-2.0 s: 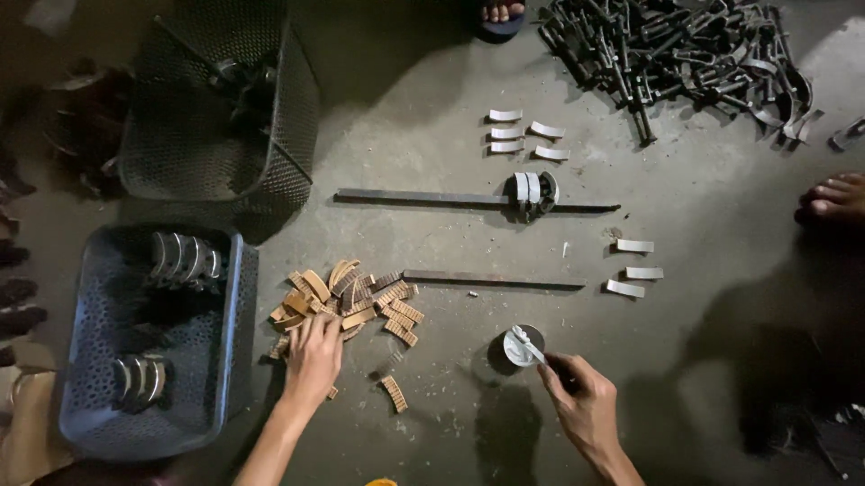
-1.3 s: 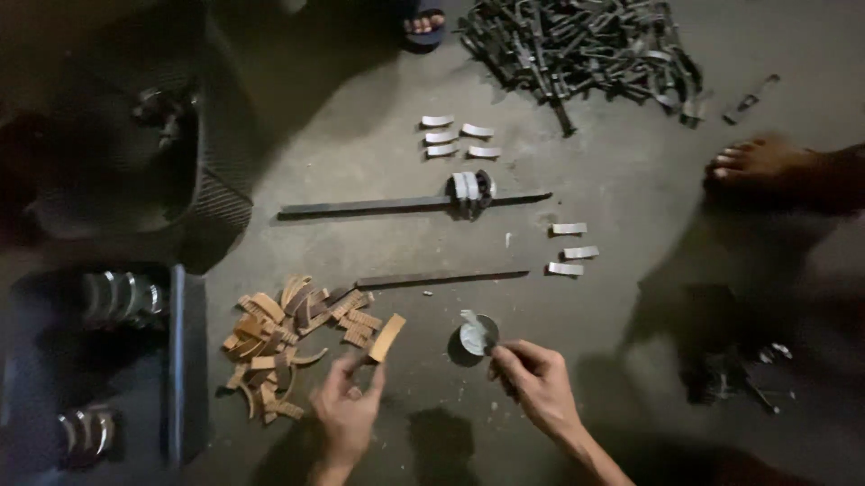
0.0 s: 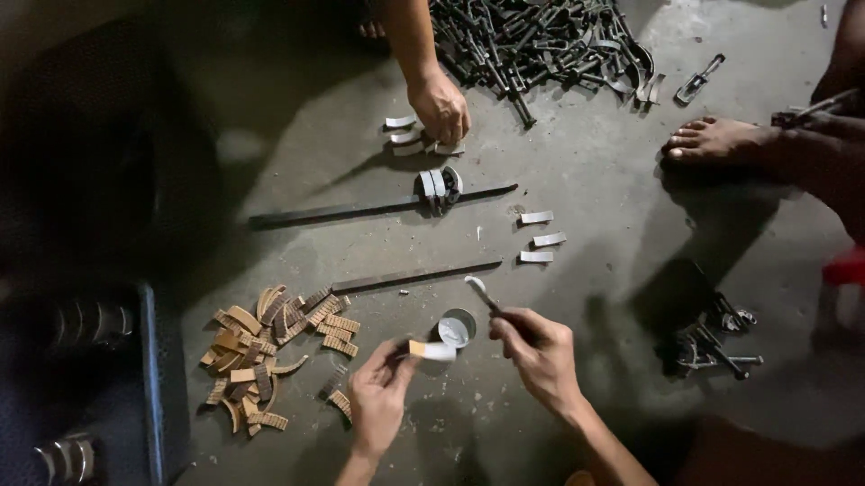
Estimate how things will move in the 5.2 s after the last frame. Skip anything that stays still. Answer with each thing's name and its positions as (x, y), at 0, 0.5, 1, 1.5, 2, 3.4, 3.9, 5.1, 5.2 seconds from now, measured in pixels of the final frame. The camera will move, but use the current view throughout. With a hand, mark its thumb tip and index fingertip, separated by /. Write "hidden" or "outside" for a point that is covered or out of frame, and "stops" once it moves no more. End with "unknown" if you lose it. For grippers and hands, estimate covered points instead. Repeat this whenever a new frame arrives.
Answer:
thin metal glue spatula: (489, 302) (457, 302) (448, 343) (455, 344) (482, 328) (460, 347) (456, 343) (449, 357) (441, 356)
curved tan friction lining: (432, 351) (444, 347) (427, 326) (427, 331) (410, 318) (537, 202) stops
left hand: (418, 361)/(416, 338) (439, 375)/(418, 335) (425, 359)/(411, 347) (423, 362)/(407, 353) (403, 345)/(391, 325) (257, 369)/(255, 364) (299, 384)/(293, 373) (411, 368)/(392, 358) (421, 369)/(402, 359)
right hand: (494, 328)/(489, 317) (460, 328)/(454, 320) (461, 357)/(451, 357) (462, 360)/(455, 352) (490, 345)/(485, 340) (470, 364)/(472, 356) (465, 360)/(467, 353) (455, 368)/(450, 380) (451, 370)/(445, 381)

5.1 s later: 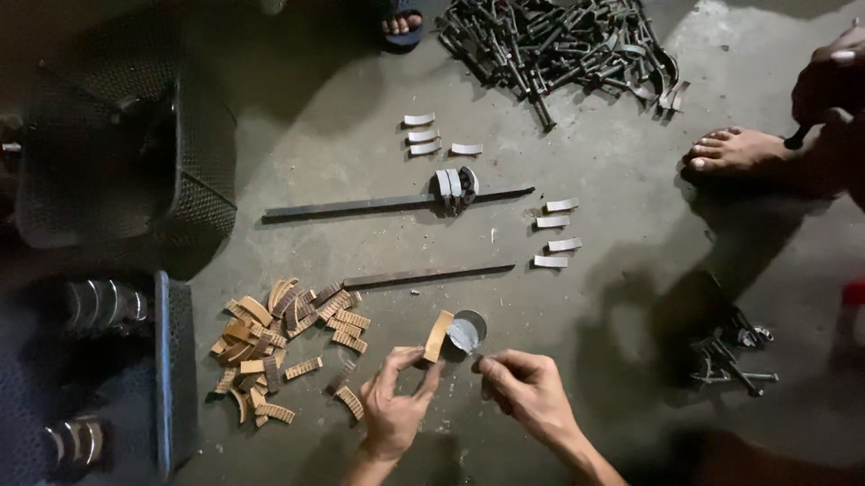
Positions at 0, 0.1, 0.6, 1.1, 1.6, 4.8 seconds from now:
thin metal glue spatula: (476, 355) (467, 353) (481, 347) (518, 314) (483, 306) (484, 364)
curved tan friction lining: (438, 335) (448, 334) (454, 332) (456, 355) (466, 350) (474, 128)
left hand: (436, 364)/(417, 353) (447, 366)/(428, 354) (456, 365)/(441, 362) (440, 357)/(442, 337) (466, 378)/(447, 344) (60, 357)/(59, 366)
right hand: (482, 366)/(476, 378) (477, 368)/(471, 379) (488, 365)/(484, 364) (520, 342)/(515, 331) (488, 336)/(482, 327) (501, 383)/(501, 376)

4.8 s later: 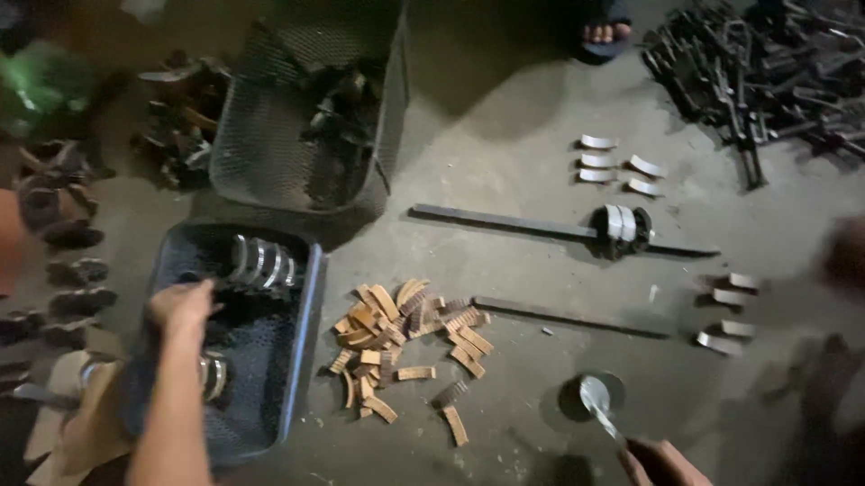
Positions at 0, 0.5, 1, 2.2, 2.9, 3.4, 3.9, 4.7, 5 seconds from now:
thin metal glue spatula: (608, 427) (669, 409) outside outside outside (712, 442) (768, 262) (739, 229) (732, 230)
curved metal clutch shoe: hidden (438, 367) (681, 451) outside outside (666, 455) (604, 228) (642, 222) (675, 229)
curved metal clutch shoe: (614, 221) (614, 221) (614, 221) (614, 221) (614, 221) (614, 221) (614, 221) (652, 225) (687, 231)
curved metal clutch shoe: (627, 223) (627, 223) (627, 223) (627, 223) (627, 223) (627, 223) (627, 223) (666, 227) (703, 233)
left hand: (206, 283)/(203, 291) (434, 378)/(443, 366) outside/(664, 479) outside outside (637, 485)/(645, 478) (592, 252)/(584, 239) (631, 250)/(629, 239) (662, 257)/(661, 245)
right hand: (626, 455)/(627, 448) (675, 432)/(689, 414) outside outside outside (715, 475)/(716, 451) (772, 282)/(763, 277) (741, 248)/(732, 246) (732, 248)/(725, 245)

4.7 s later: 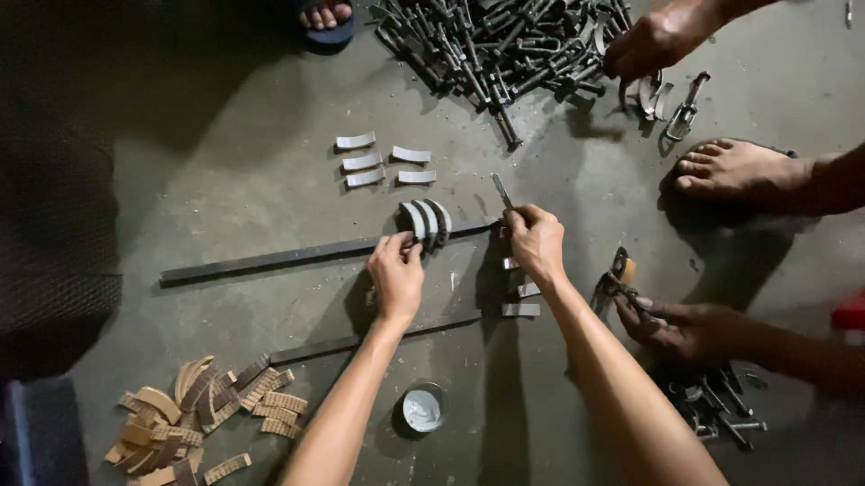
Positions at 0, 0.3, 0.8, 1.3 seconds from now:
thin metal glue spatula: (506, 197) (501, 200) (492, 262) hidden
curved metal clutch shoe: (414, 221) (446, 218) (453, 222) (453, 222)
curved metal clutch shoe: (428, 219) (460, 215) stops
curved metal clutch shoe: (442, 216) (473, 212) stops
left hand: (420, 249)/(414, 239) (451, 246)/(445, 234) (348, 410)/(349, 395) outside
right hand: (511, 216)/(507, 214) (504, 218)/(501, 216) (507, 290)/(504, 276) unknown

